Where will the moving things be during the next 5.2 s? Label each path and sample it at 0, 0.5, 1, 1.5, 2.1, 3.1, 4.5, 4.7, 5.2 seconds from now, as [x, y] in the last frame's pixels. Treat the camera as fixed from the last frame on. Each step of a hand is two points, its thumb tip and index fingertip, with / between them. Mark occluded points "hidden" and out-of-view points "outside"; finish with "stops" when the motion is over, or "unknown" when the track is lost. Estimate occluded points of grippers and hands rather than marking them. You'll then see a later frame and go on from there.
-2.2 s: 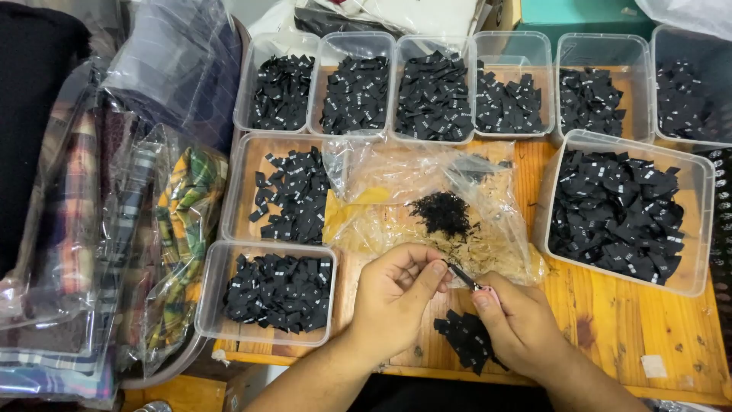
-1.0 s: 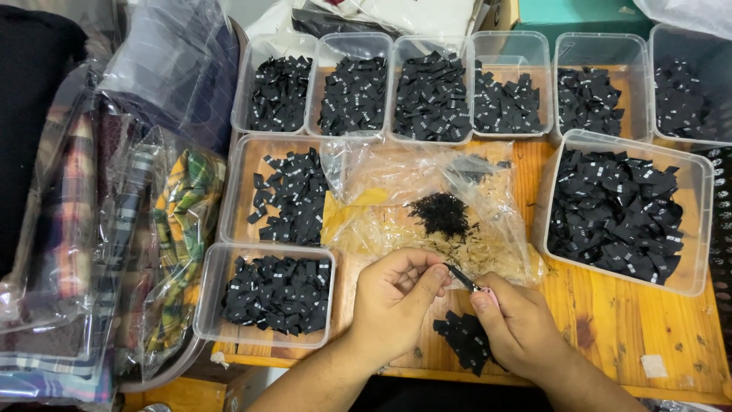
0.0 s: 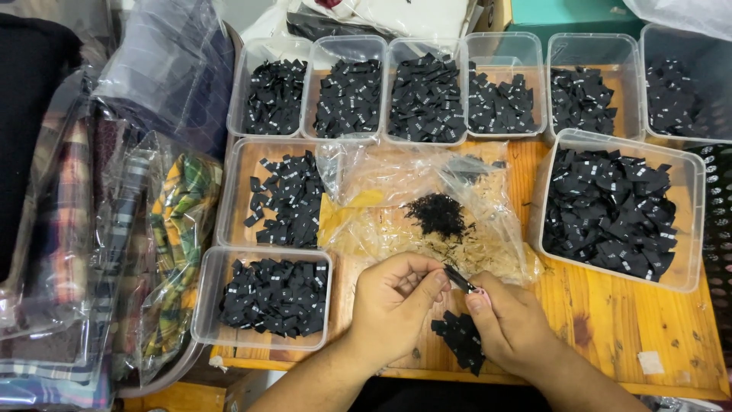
pink-handled thread snips: [470, 288] [470, 290] [469, 291] [469, 288] [478, 281] [479, 279] [480, 275] [480, 275] [470, 281]
small black fabric label: [444, 269] [443, 272] [442, 273] [443, 271] [447, 264] [445, 261] [424, 259] [434, 259] [441, 261]
left hand: [445, 277]/[446, 273] [444, 280]/[445, 278] [444, 281]/[445, 279] [443, 279]/[445, 278] [442, 271]/[446, 264] [440, 271]/[442, 247] [433, 266]/[443, 249] [434, 265]/[441, 254] [438, 265]/[441, 260]
right hand: [472, 297]/[470, 302] [473, 299]/[471, 303] [471, 299]/[470, 305] [472, 297]/[473, 307] [482, 288]/[475, 304] [483, 288]/[472, 292] [485, 283]/[473, 293] [486, 282]/[474, 293] [474, 287]/[459, 287]

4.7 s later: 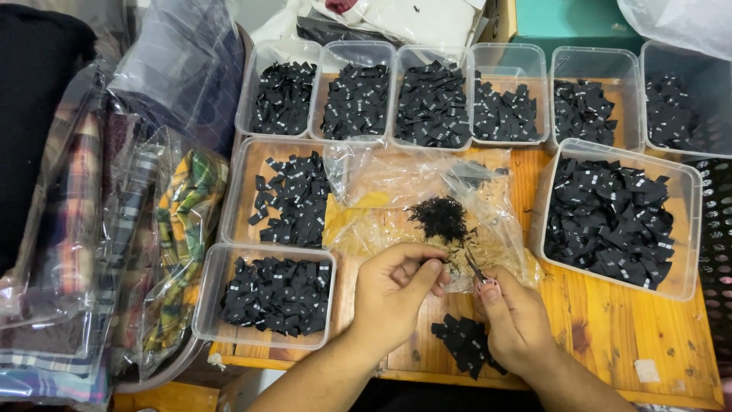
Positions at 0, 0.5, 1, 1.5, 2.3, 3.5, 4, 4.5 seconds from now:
pink-handled thread snips: [483, 278] [473, 284] [470, 287] [471, 286] [479, 285] [497, 291] [513, 295] [508, 300]
small black fabric label: [439, 260] [445, 263] [448, 268] [449, 268] [451, 267] [418, 157] hidden hidden
left hand: [439, 266]/[446, 256] [442, 267]/[445, 262] [449, 274]/[451, 271] [449, 273]/[451, 270] [446, 271]/[450, 270] [432, 163]/[446, 151] [481, 105]/[492, 101] [484, 101]/[502, 91]
right hand: [488, 285]/[475, 296] [477, 290]/[462, 290] [472, 295]/[466, 298] [471, 296]/[465, 297] [484, 291]/[473, 303] [503, 300]/[488, 313] [523, 306]/[496, 313] [517, 312]/[495, 318]

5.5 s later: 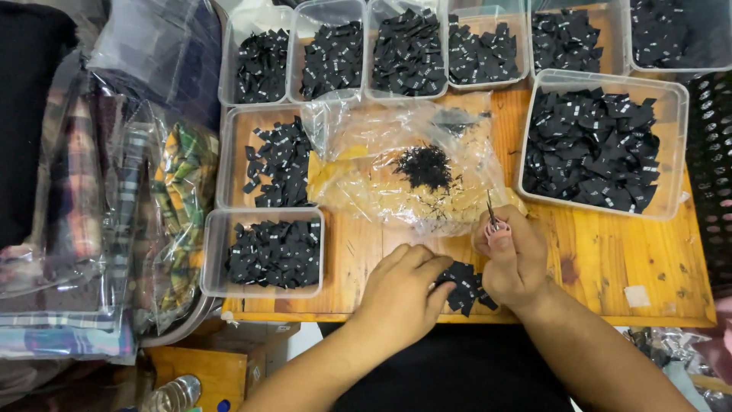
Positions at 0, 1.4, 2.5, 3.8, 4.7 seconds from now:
pink-handled thread snips: [494, 223] [474, 223] [447, 241] [447, 242] [464, 227]
small black fabric label: [444, 277] [431, 228] [416, 223] [415, 219] [418, 211]
left hand: [451, 286]/[452, 258] [433, 234]/[436, 229] [415, 228]/[419, 228] [414, 221]/[416, 225] [418, 221]/[420, 198]
right hand: [498, 230]/[479, 242] [480, 231]/[460, 235] [448, 248]/[444, 253] [448, 248]/[448, 251] [467, 232]/[463, 247]

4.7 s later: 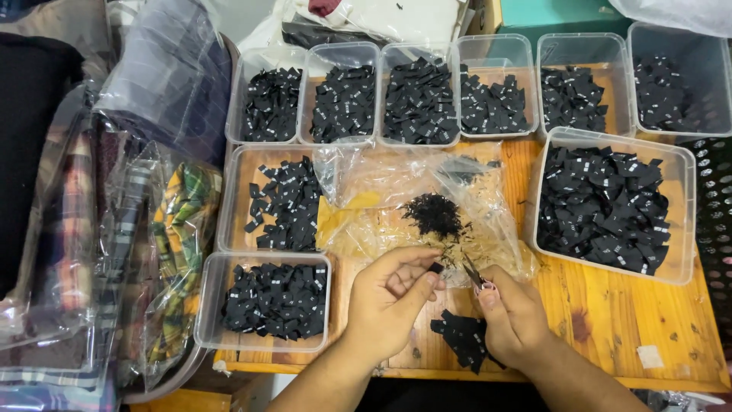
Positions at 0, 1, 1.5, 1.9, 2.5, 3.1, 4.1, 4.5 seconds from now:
pink-handled thread snips: [480, 283] [481, 286] [484, 281] [492, 275] [495, 276] [486, 281] [461, 289] [461, 289]
small black fabric label: [436, 268] [433, 269] [447, 278] [457, 282] [466, 294] [460, 290] [438, 271] [440, 274]
left hand: [435, 278]/[438, 254] [430, 270]/[437, 262] [446, 283]/[438, 250] [452, 294]/[447, 262] [460, 304]/[461, 282] [461, 297]/[467, 282] [436, 277]/[437, 271] [443, 283]/[444, 276]
right hand: [485, 289]/[478, 303] [462, 298]/[470, 295] [458, 296]/[461, 281] [468, 293]/[464, 281] [473, 292]/[477, 301] [469, 294]/[472, 297] [467, 299]/[461, 300] [467, 301]/[461, 301]

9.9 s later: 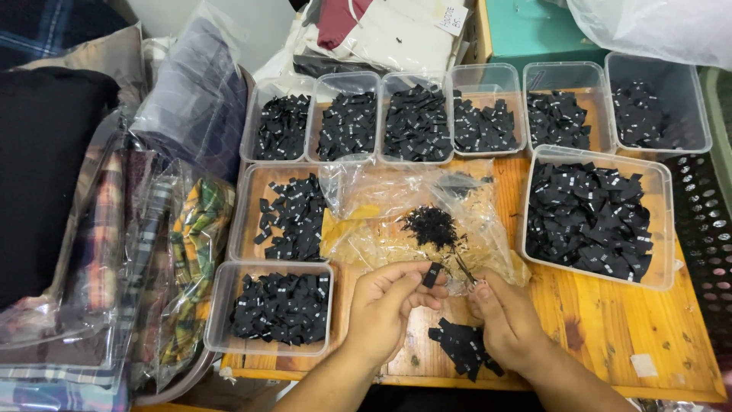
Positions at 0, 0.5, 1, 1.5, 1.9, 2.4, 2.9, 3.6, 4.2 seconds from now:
pink-handled thread snips: [474, 282] [495, 285] [514, 290] [513, 292] [539, 291] [525, 291] [520, 289] [483, 289] [477, 295]
small black fabric label: [431, 275] [447, 253] hidden hidden hidden hidden hidden hidden hidden
small black fabric label: hidden hidden hidden hidden hidden hidden [452, 335] [440, 306] [447, 303]
left hand: [419, 276]/[432, 265] [438, 267]/[447, 251] [457, 136]/[483, 136] [462, 111]/[475, 111] [470, 246]/[481, 241] [454, 350]/[459, 340] [452, 340]/[459, 333] [442, 312]/[442, 295] [453, 312]/[459, 296]
right hand: [480, 287]/[470, 307] [503, 293]/[488, 312] [521, 295]/[498, 310] [522, 299]/[497, 309] [551, 302]/[519, 317] [536, 298]/[506, 313] [529, 293]/[503, 311] [467, 306]/[463, 295] [460, 305]/[460, 309]

